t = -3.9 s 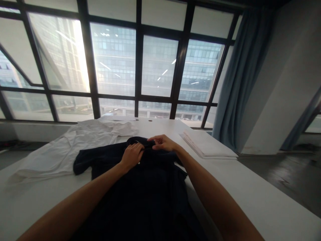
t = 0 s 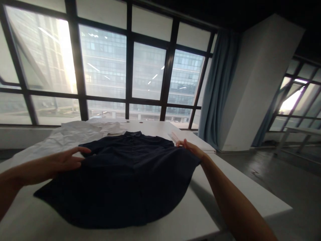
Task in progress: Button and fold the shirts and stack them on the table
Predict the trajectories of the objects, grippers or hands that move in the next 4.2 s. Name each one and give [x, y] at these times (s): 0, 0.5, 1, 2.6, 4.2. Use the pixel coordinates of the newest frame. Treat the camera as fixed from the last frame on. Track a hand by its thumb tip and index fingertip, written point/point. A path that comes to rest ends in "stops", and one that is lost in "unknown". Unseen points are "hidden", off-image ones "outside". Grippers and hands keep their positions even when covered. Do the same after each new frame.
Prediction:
navy short-sleeved shirt: [128, 164] [135, 166] [132, 153] [133, 174] [134, 167]
right hand: [182, 141]/[177, 146] [178, 173]/[163, 164] [166, 153]/[166, 156] [169, 153]/[170, 155] [174, 142]/[174, 141]

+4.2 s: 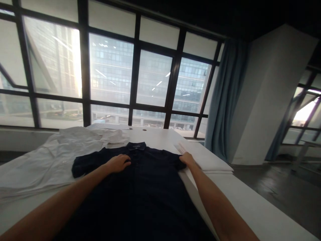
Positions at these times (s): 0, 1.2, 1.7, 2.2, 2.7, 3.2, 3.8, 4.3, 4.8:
left hand: [131, 163]/[132, 162] [139, 153]/[137, 157] [138, 153]/[138, 157] [137, 155]/[137, 159] [139, 154]/[136, 157] [141, 152]/[137, 157] [139, 153]/[138, 157] [139, 153]/[138, 157] [139, 157]/[138, 158]
right hand: [183, 157]/[183, 155] [140, 154]/[139, 154] [142, 154]/[140, 153] [141, 154]/[140, 153] [142, 152]/[140, 152] [140, 154]/[140, 154] [141, 154]/[140, 154] [141, 154]/[140, 154] [141, 156]/[140, 156]

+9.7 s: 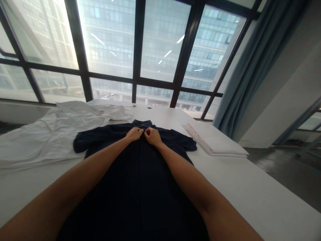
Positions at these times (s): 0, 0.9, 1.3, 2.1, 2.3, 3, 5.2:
navy short-sleeved shirt: [139, 167] [140, 166] [140, 171] [140, 167] [140, 167] [140, 166] [146, 163]

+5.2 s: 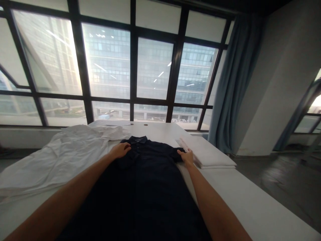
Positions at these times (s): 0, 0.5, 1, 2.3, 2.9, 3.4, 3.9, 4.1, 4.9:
navy short-sleeved shirt: [141, 181] [140, 181] [141, 179] [127, 174] [127, 177] [124, 215] outside outside outside
left hand: [132, 150]/[132, 148] [133, 162]/[133, 161] [132, 155]/[132, 154] [136, 167]/[137, 163] [135, 162]/[137, 158] [102, 172]/[93, 175] [94, 187]/[89, 184] [116, 187]/[118, 177] [132, 210]/[137, 186]

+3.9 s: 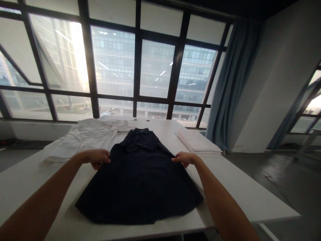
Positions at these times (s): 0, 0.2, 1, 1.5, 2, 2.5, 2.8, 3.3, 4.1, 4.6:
navy short-sleeved shirt: [141, 166] [149, 168] [153, 169] [142, 168] [142, 168] [138, 174] [140, 169] [141, 154] stops
left hand: [115, 157]/[110, 157] [130, 157]/[130, 153] [142, 169]/[144, 158] [139, 167]/[140, 160] [142, 185]/[147, 166] [142, 196]/[153, 179] [133, 147]/[134, 144] [137, 148]/[136, 145] [140, 152]/[137, 146] [139, 144]/[136, 140]
right hand: [171, 161]/[175, 162] [170, 161]/[175, 162] [168, 159]/[168, 158] [144, 168]/[143, 160] [149, 172]/[147, 160] [155, 159]/[152, 155] [153, 152]/[151, 147] [146, 144]/[147, 141] [144, 150]/[146, 144] [145, 143]/[147, 139]

